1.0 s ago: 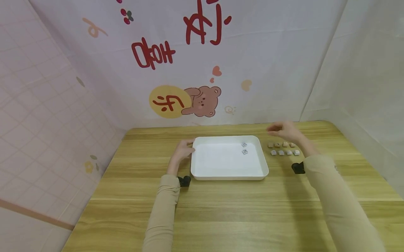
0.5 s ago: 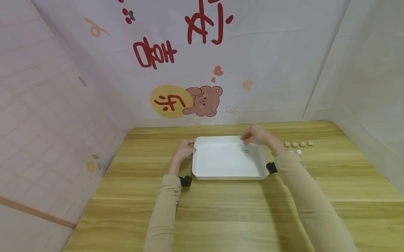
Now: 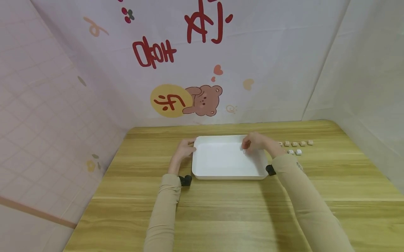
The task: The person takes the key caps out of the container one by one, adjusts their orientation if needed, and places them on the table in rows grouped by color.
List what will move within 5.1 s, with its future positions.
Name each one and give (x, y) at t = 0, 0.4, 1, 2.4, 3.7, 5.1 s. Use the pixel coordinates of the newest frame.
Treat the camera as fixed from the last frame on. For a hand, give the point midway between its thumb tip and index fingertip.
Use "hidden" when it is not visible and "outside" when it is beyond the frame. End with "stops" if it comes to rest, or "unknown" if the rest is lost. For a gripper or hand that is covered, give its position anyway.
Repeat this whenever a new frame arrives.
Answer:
white key cap: (246, 150) (245, 149) (245, 141) (282, 135) (305, 151) (306, 152)
right hand: (247, 151) (246, 150) (245, 143) (282, 136) (306, 151) (245, 141)

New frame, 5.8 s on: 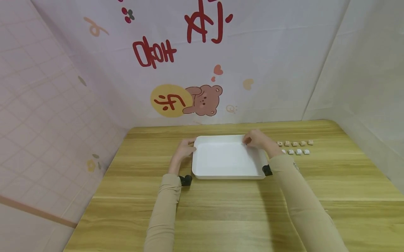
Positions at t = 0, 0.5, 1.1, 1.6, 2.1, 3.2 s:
white key cap: (246, 143) (244, 140) (243, 138) (251, 134) (255, 131) (297, 132)
right hand: (247, 144) (244, 140) (243, 140) (249, 133) (255, 130) (298, 132)

